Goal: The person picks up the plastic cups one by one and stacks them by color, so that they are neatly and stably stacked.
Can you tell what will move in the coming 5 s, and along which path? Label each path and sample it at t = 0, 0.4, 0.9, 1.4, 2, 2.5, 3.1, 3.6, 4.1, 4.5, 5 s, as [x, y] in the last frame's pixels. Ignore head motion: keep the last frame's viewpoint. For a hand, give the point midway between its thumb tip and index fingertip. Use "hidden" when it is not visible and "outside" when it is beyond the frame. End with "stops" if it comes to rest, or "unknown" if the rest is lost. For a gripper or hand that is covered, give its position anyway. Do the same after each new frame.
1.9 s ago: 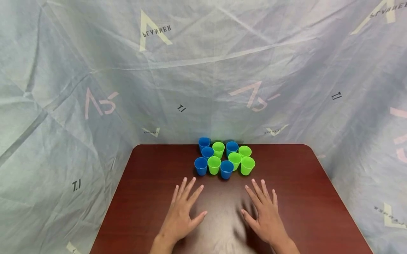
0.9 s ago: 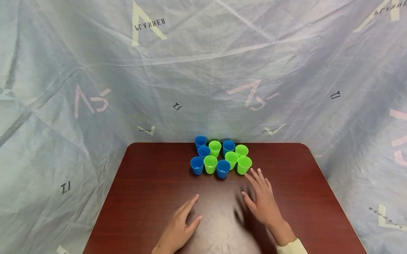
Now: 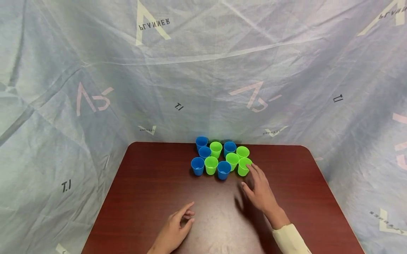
green plastic cup: [244, 167] [244, 167] [244, 167] [243, 165] [243, 166] [244, 166] [245, 170] [242, 176] [234, 183] [229, 188] [220, 198]
left hand: [195, 212] [191, 212] [190, 214] [189, 216] [190, 218] [191, 217] [193, 218] [195, 218] [196, 220] stops
right hand: [246, 174] [244, 171] [245, 167] [244, 163] [244, 161] [248, 162] [247, 168] [241, 175] [233, 181] [229, 185] [222, 193]

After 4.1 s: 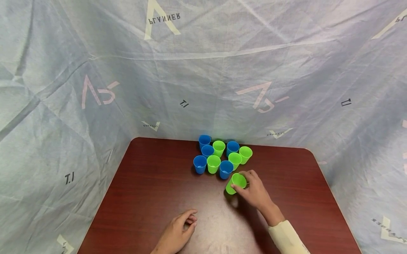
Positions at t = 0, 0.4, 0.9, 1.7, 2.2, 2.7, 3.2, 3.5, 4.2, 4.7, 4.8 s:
green plastic cup: [237, 183] [232, 188] [223, 197] [216, 205] [210, 212] [205, 219] [202, 223] stops
left hand: [197, 219] [199, 219] [199, 220] [201, 219] [204, 220] [206, 222] [206, 223] [205, 226] stops
right hand: [236, 181] [231, 185] [224, 192] [215, 204] [207, 213] [202, 224] [198, 228] [198, 229] [214, 199] [213, 186] [213, 185]

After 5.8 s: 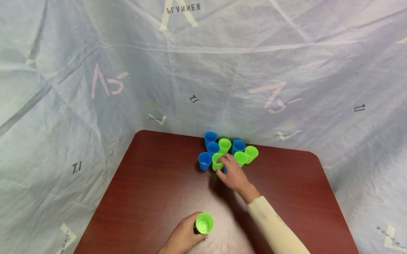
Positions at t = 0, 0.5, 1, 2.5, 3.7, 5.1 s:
green plastic cup: [218, 162] [218, 162] [217, 162] [220, 160] [219, 167] [214, 191]
right hand: [217, 167] [216, 161] [215, 159] [217, 158] [219, 165] [216, 182]

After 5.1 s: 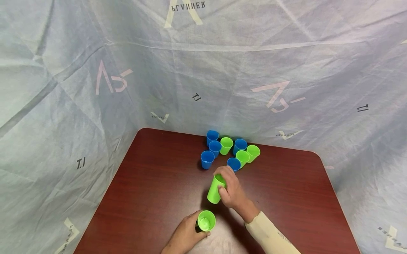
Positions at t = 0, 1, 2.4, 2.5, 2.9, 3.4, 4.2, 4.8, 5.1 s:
green plastic cup: [216, 189] [208, 211] [204, 218] stops
right hand: [218, 181] [206, 204] [196, 221] [195, 221] [194, 222] [199, 211] [212, 185] [218, 172] [220, 166]

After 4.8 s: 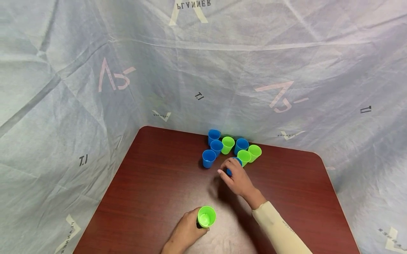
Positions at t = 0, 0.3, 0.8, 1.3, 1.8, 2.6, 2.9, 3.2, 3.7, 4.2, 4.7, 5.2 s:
right hand: [220, 171] [221, 165] [224, 156] [227, 148] [227, 145] [224, 143] [224, 144] [225, 144] [227, 142] [232, 140] stops

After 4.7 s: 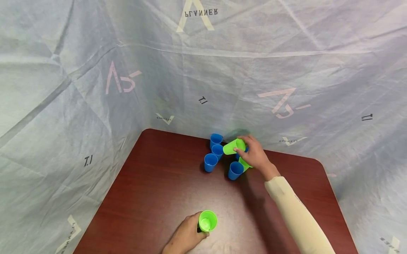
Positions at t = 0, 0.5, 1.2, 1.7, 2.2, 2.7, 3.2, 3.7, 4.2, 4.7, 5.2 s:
green plastic cup: [234, 147] [232, 154] [231, 162] [228, 169] [226, 175] [222, 184] [219, 193] [215, 201] [212, 208] [211, 210] [209, 213]
right hand: [236, 144] [235, 146] [234, 153] [232, 159] [229, 166] [224, 174] [220, 183] [216, 191] [211, 198] [208, 204] [203, 215]

